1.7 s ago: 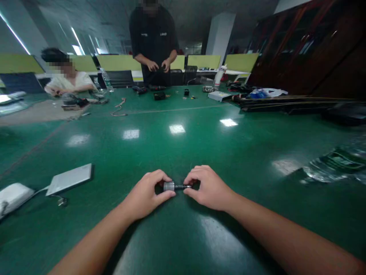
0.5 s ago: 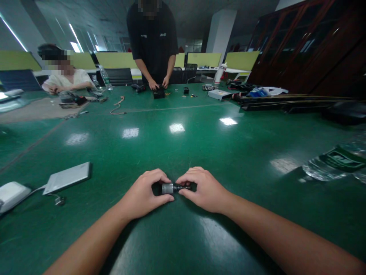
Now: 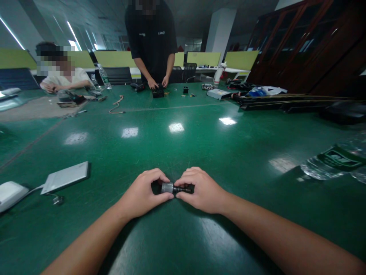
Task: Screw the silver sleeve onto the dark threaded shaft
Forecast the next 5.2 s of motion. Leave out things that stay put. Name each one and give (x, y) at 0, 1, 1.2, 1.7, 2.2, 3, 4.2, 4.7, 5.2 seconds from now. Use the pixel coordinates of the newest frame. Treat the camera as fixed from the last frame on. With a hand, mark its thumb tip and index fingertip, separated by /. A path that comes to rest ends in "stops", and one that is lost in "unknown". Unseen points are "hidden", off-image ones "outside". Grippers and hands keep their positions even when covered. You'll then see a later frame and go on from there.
black coiled spring sleeve: (182, 189) (182, 188) (182, 187) (183, 184) (195, 173) (183, 186) (183, 189) (182, 184) (184, 182)
left hand: (172, 195)/(169, 187) (173, 194)/(167, 187) (172, 194)/(165, 187) (171, 189)/(167, 184) (170, 185)/(166, 180) (174, 197)/(168, 187) (172, 195)/(167, 188) (171, 190)/(167, 184) (170, 187)/(167, 181)
right hand: (178, 197)/(174, 190) (180, 194)/(178, 189) (181, 192)/(178, 188) (181, 188)/(179, 186) (191, 176)/(188, 175) (178, 192)/(176, 186) (179, 195)/(178, 191) (181, 188)/(180, 186) (183, 185)/(181, 184)

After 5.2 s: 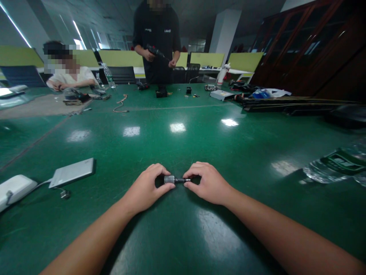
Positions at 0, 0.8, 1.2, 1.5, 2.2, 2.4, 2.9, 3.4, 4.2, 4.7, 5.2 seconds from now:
black coiled spring sleeve: (187, 180) (195, 175) (184, 179) (184, 183) (185, 185) (185, 185) (185, 184) (197, 175) (186, 184) (185, 187) (185, 188)
left hand: (173, 184)/(170, 179) (171, 180)/(168, 174) (172, 187)/(168, 180) (175, 190)/(171, 182) (174, 191)/(169, 184) (174, 191)/(169, 185) (174, 190)/(169, 183) (172, 186)/(168, 181) (175, 194)/(171, 186) stops
right hand: (186, 183)/(184, 182) (191, 178)/(187, 176) (183, 184)/(180, 179) (180, 185)/(177, 183) (179, 190)/(176, 186) (180, 190)/(177, 186) (184, 188)/(181, 186) (193, 178)/(189, 176) (182, 190)/(179, 187) (178, 191)/(176, 188) (179, 194)/(176, 189)

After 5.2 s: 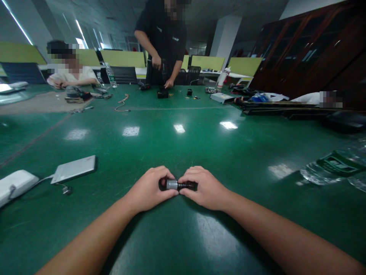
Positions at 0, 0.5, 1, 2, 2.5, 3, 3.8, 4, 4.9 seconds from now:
black coiled spring sleeve: (186, 186) (187, 185) (187, 185) (187, 182) (197, 175) (193, 180) (187, 184) stops
right hand: (181, 192)/(178, 186) (182, 190)/(180, 187) (185, 191)/(182, 188) (187, 185)/(185, 184) (193, 179)/(191, 178) (189, 183)/(187, 181) (183, 189)/(180, 185) (183, 190)/(179, 186) (180, 191)/(178, 189)

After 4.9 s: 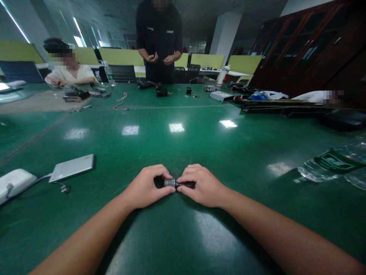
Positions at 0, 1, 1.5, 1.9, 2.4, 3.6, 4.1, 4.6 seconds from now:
silver cylinder with dark shaft: (172, 183) (170, 180) (168, 176) (169, 178) (171, 182) (172, 182) (172, 182) (170, 179)
black coiled spring sleeve: (185, 184) (184, 181) (196, 172) (189, 177) (184, 183) (184, 184) (184, 184) (186, 180)
left hand: (174, 189)/(171, 184) (172, 184)/(169, 181) (170, 179)/(166, 175) (171, 182)/(168, 177) (174, 189)/(174, 180) (174, 190)/(172, 182) (174, 189)/(173, 181) (172, 184)/(170, 178)
right hand: (178, 189)/(175, 187) (183, 185)/(180, 182) (192, 175)/(189, 173) (185, 180)/(182, 177) (181, 188)/(176, 184) (180, 188)/(177, 185) (180, 188)/(179, 186) (185, 183)/(184, 182)

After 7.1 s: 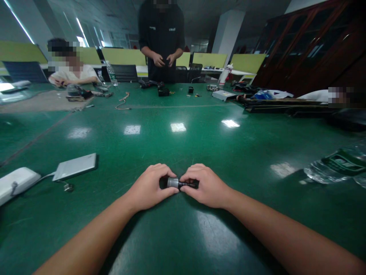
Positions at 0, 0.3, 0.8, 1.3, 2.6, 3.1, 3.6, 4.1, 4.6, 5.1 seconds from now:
black coiled spring sleeve: (188, 184) (188, 184) (186, 183) (186, 183) (198, 175) (188, 180) (187, 184) stops
right hand: (182, 188)/(180, 185) (182, 189)/(180, 186) (183, 188)/(181, 186) (184, 189)/(183, 185) (194, 180)/(192, 179) (186, 184)/(182, 181) (182, 189)/(178, 185) (180, 189)/(178, 186) (182, 190)/(179, 187) (185, 188)/(183, 186)

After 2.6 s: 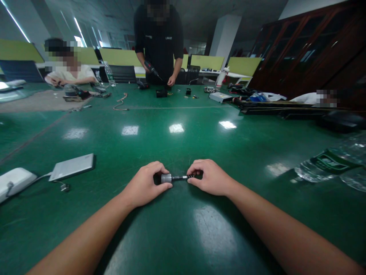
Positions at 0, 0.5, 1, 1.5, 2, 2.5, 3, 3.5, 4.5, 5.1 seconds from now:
black coiled spring sleeve: (194, 174) (185, 180) (184, 183) (183, 183) (182, 183) (182, 183) (193, 175) (193, 174) (183, 182) (183, 182)
right hand: (190, 180)/(188, 178) (182, 183)/(179, 180) (178, 188)/(175, 184) (177, 188)/(175, 185) (178, 188)/(176, 185) (181, 187)/(180, 184) (188, 179)/(186, 177) (189, 178)/(186, 175) (178, 185)/(174, 183) (179, 188)/(176, 183)

